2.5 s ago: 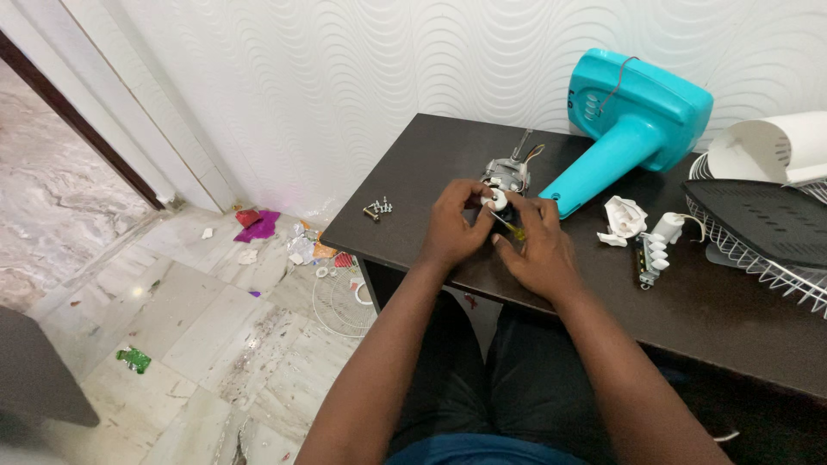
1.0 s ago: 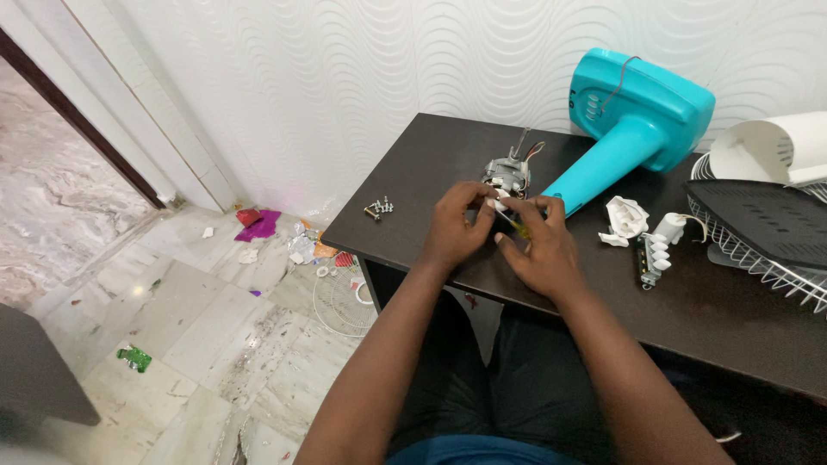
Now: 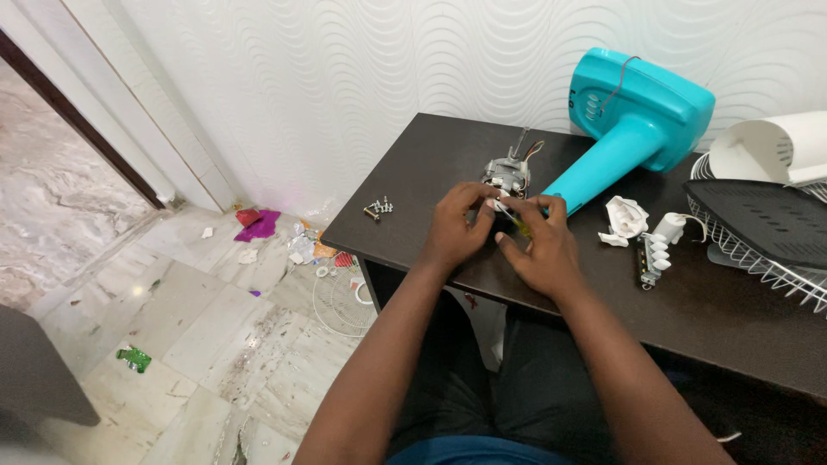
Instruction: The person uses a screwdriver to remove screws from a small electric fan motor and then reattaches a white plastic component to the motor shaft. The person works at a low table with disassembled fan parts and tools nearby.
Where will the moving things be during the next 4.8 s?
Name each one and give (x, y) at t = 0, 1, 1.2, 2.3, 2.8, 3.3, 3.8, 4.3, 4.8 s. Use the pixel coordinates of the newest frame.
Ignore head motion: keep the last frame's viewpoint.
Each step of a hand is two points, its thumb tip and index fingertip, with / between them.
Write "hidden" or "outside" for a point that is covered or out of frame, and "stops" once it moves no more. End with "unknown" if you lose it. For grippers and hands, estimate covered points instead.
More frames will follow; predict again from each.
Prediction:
yellow-handled screwdriver: (521, 223) (541, 195) (540, 208) (527, 214) stops
left hand: (490, 202)/(494, 190) (505, 215)/(481, 177) (510, 224)/(478, 180) (476, 212)/(468, 172) stops
right hand: (502, 243)/(509, 201) (544, 202)/(540, 195) (530, 208)/(544, 200) (522, 217)/(529, 207) (519, 220)/(524, 205) (519, 222)/(522, 204) (519, 222)/(522, 204) (518, 218)/(530, 209) (520, 217)/(534, 213)

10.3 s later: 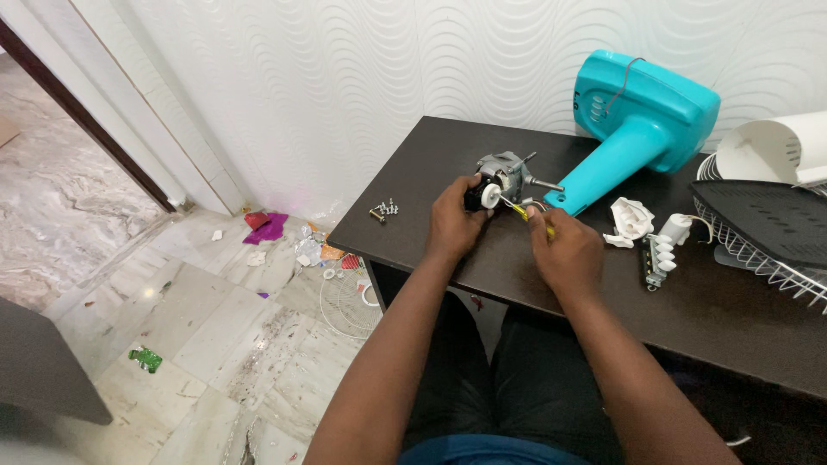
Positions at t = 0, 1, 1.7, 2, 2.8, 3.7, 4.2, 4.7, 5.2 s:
grey fan motor with black gearbox and white wheel: (496, 180) (466, 172) (461, 173) (477, 166) (488, 180) (475, 175) (476, 177) stops
yellow-handled screwdriver: (526, 214) (529, 206) (530, 205) (537, 196) (548, 204) (518, 228) (516, 231) (518, 238) (529, 248)
left hand: (489, 209)/(477, 176) (468, 204)/(457, 175) (469, 202)/(464, 174) (489, 199)/(495, 185) (505, 216)/(510, 205) (495, 213)/(493, 194) (497, 217)/(480, 205) (503, 216)/(488, 227) (504, 214)/(490, 226)
right hand: (529, 211)/(541, 226) (533, 205)/(544, 221) (533, 206)/(542, 220) (546, 199)/(552, 212) (527, 213)/(550, 216) (536, 219)/(546, 218) (523, 235)/(536, 230) (535, 233)/(550, 235) (576, 260)/(589, 263)

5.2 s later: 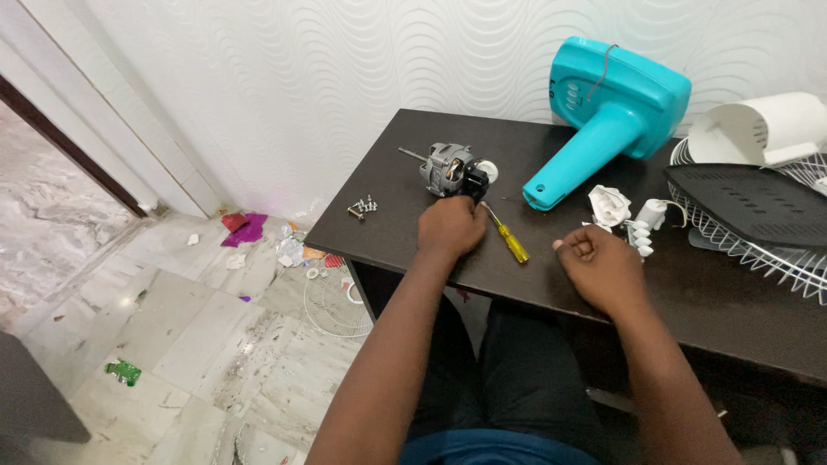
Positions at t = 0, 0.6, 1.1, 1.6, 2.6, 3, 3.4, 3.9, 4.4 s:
white plastic link arm: hidden hidden hidden hidden (657, 239) (666, 240) (656, 220) (632, 228) (592, 205)
left hand: (484, 206)/(471, 218) (550, 205)/(537, 214) (603, 223)/(600, 209) (592, 223)/(600, 211) (590, 226)/(597, 216) (595, 225)/(598, 214) (624, 226)/(620, 213) (612, 209)/(609, 215) (568, 192)/(577, 205)
right hand: (556, 249)/(569, 251) (613, 243)/(625, 241) (623, 238)/(671, 227) (663, 254)/(653, 242) (649, 247)/(680, 237) (661, 252)/(672, 259) (664, 235)/(665, 243) (638, 243)/(650, 238) (596, 214)/(605, 208)

